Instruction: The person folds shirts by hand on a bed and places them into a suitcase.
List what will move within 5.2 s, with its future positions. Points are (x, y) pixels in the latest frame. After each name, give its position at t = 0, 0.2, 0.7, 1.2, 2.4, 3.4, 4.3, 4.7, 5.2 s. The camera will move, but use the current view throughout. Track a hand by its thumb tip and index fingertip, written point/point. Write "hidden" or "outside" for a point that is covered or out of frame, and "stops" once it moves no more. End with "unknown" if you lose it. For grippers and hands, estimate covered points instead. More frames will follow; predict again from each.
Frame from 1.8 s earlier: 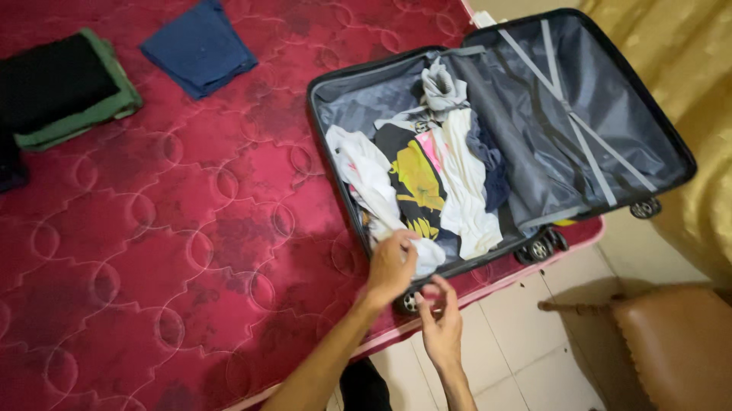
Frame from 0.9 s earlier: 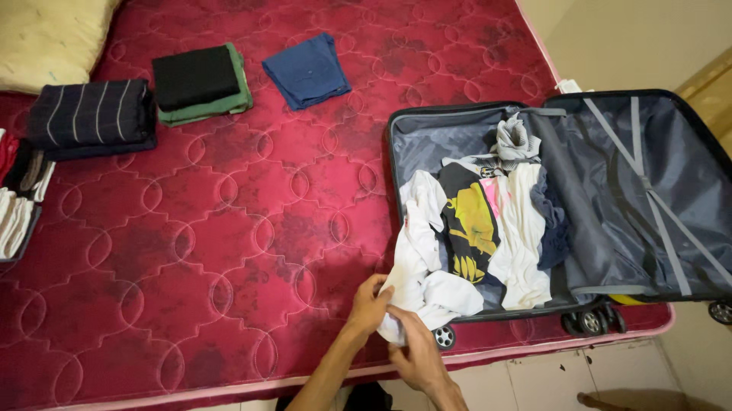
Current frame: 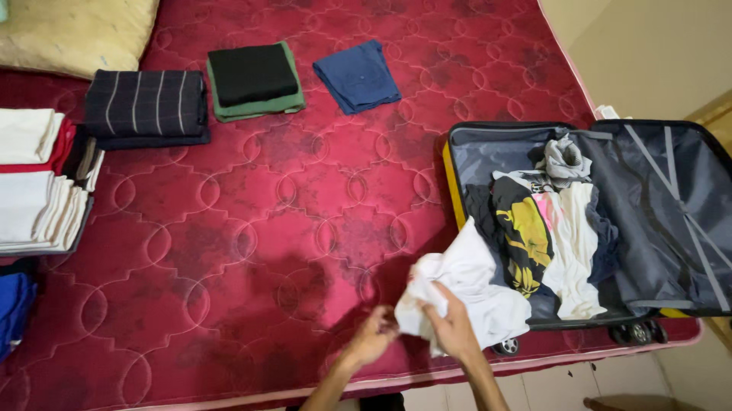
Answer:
white Dayak print T-shirt: (464, 295) (429, 298) (382, 311) (306, 291) (281, 239) (286, 188) (288, 197) (286, 192) (276, 209)
left hand: (397, 334)/(395, 311) (343, 315)/(332, 266) (318, 315)/(326, 301) (217, 272)/(233, 277) (184, 191)/(182, 199) (276, 230)/(278, 229) (257, 249)/(257, 245) (265, 233)/(264, 228) (208, 256)/(204, 269)
right hand: (425, 303)/(425, 284) (379, 325)/(373, 319) (382, 286)/(365, 278) (394, 228)/(366, 226) (359, 168)/(361, 174) (328, 225)/(337, 232) (355, 242)/(360, 248) (349, 266)/(348, 270) (372, 256)/(375, 258)

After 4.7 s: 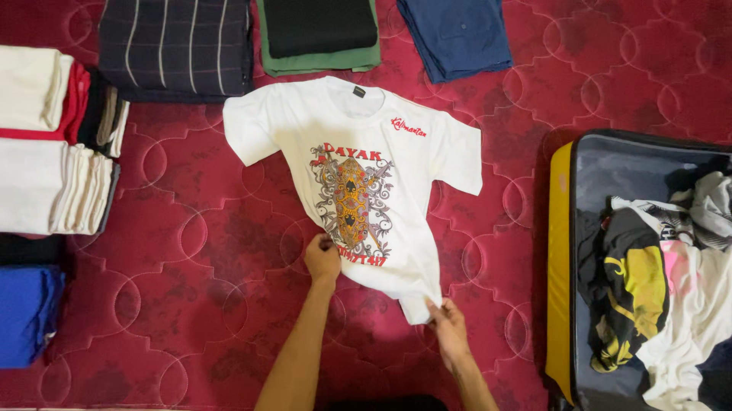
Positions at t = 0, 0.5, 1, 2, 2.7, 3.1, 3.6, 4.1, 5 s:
white Dayak print T-shirt: (360, 196) (350, 221) (351, 235) (356, 256) (353, 264) (353, 264) (356, 265) (355, 260) (363, 268)
left hand: (332, 242)/(331, 235) (272, 273)/(266, 284) (263, 304)/(262, 323) (270, 397)/(263, 370) (267, 385)/(259, 375) (275, 379)/(264, 375) (265, 366)/(266, 357) (282, 360)/(273, 355) (261, 404)/(262, 386)
right hand: (430, 302)/(428, 304) (459, 295)/(460, 294) (445, 330)/(448, 326) (449, 383)/(453, 375) (454, 396)/(459, 381) (466, 393)/(469, 386) (482, 367)/(486, 365) (477, 369)/(478, 365) (477, 395)/(471, 377)

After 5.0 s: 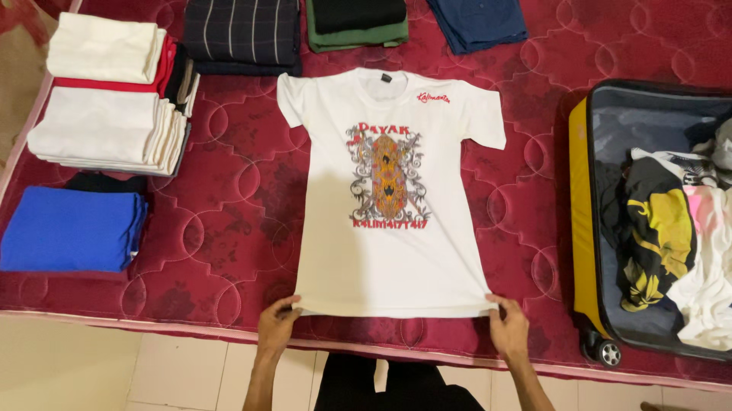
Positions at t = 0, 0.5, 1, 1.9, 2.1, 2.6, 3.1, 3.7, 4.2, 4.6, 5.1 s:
white Dayak print T-shirt: (389, 192) (387, 195) (387, 198) (390, 201) (391, 201) (390, 198) (389, 188) (389, 181) (388, 177) (389, 172) (386, 167)
left hand: (297, 308)/(298, 294) (297, 305)/(289, 300) (303, 279)/(291, 276) (303, 261)/(295, 265) (303, 250)/(298, 254) (302, 241)/(296, 244) (304, 214)/(302, 221) (305, 189)/(304, 198) (304, 174)/(299, 187) (314, 147)/(313, 156) (303, 134)/(302, 143)
right hand: (496, 309)/(491, 294) (489, 307)/(499, 303) (485, 287)/(490, 294) (485, 265)/(490, 275) (482, 260)/(490, 267) (487, 244)/(491, 250) (480, 210)/(486, 215) (475, 184)/(479, 192) (477, 173)/(479, 182) (470, 144)/(473, 153) (469, 132)/(471, 140)

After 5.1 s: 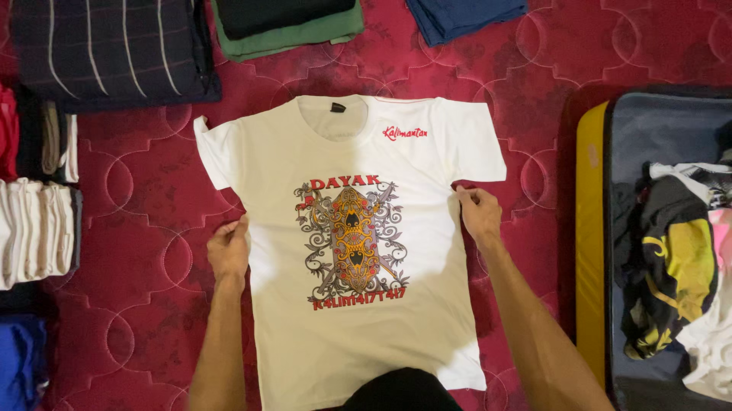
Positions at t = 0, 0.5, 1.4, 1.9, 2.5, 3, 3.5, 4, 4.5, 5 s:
white Dayak print T-shirt: (356, 251) (358, 240) (350, 226) (351, 217) (349, 208) (358, 217) (351, 197) (349, 191) (349, 190) (358, 193)
left hand: (242, 220)/(244, 226) (249, 185)/(245, 191) (262, 111)/(244, 84) (262, 93)/(259, 94) (270, 103)/(258, 78) (374, 130)/(375, 100) (428, 98)/(413, 60) (433, 102)/(423, 58) (433, 100)/(420, 53) (408, 100)/(395, 60)
right hand: (460, 190)/(463, 194) (461, 160)/(464, 163) (433, 95)/(439, 63) (431, 70)/(435, 72) (436, 71)/(441, 56) (491, 116)/(512, 113) (512, 108)/(526, 99) (510, 98)/(511, 76) (489, 100)/(519, 75) (419, 95)/(434, 66)

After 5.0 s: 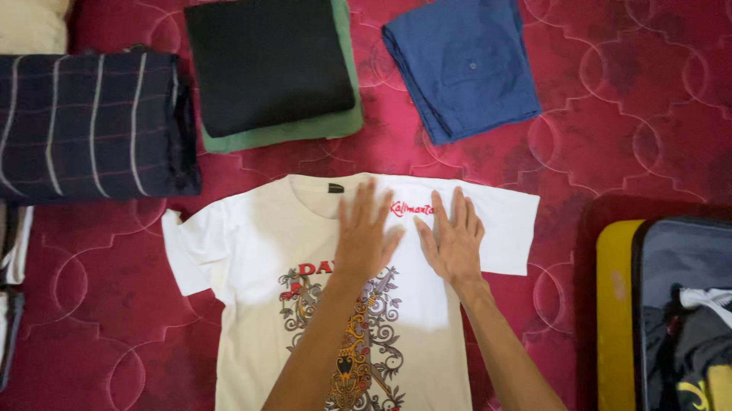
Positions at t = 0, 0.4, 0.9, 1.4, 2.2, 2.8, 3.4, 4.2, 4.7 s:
white Dayak print T-shirt: (343, 326) (343, 326) (343, 326) (346, 328) (361, 313) (361, 324) (361, 324) (356, 332) (355, 332)
left hand: (404, 232)/(390, 191) (287, 243)/(264, 212) (303, 225)/(279, 190) (163, 269)/(126, 260) (126, 267)/(133, 251) (141, 289)/(88, 274) (227, 401)/(211, 389) (218, 291)/(214, 297) (225, 333)/(224, 337)
right hand: (417, 226)/(433, 194) (383, 223)/(402, 186) (349, 225)/(375, 184) (292, 236)/(307, 198) (249, 250)/(256, 193) (261, 275)/(268, 216) (412, 349)/(430, 316) (468, 273)/(476, 282) (465, 306)/(472, 308)

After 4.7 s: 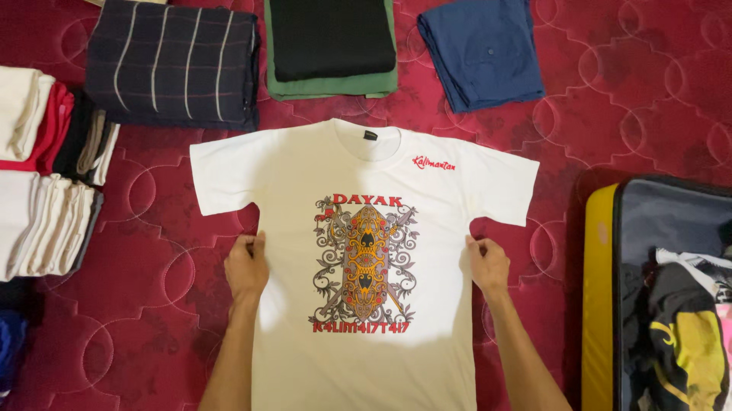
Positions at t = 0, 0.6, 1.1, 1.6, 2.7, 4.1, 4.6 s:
white Dayak print T-shirt: (366, 274) (365, 278) (367, 276) (370, 281) (369, 289) (370, 304) (371, 304)
left hand: (265, 234)/(261, 243) (261, 285)/(257, 298) (258, 319)/(255, 329) (260, 367)/(255, 380) outside outside outside
right hand: (467, 240)/(472, 247) (469, 290)/(475, 299) (477, 320)/(478, 324) (476, 364)/(483, 368) outside outside outside

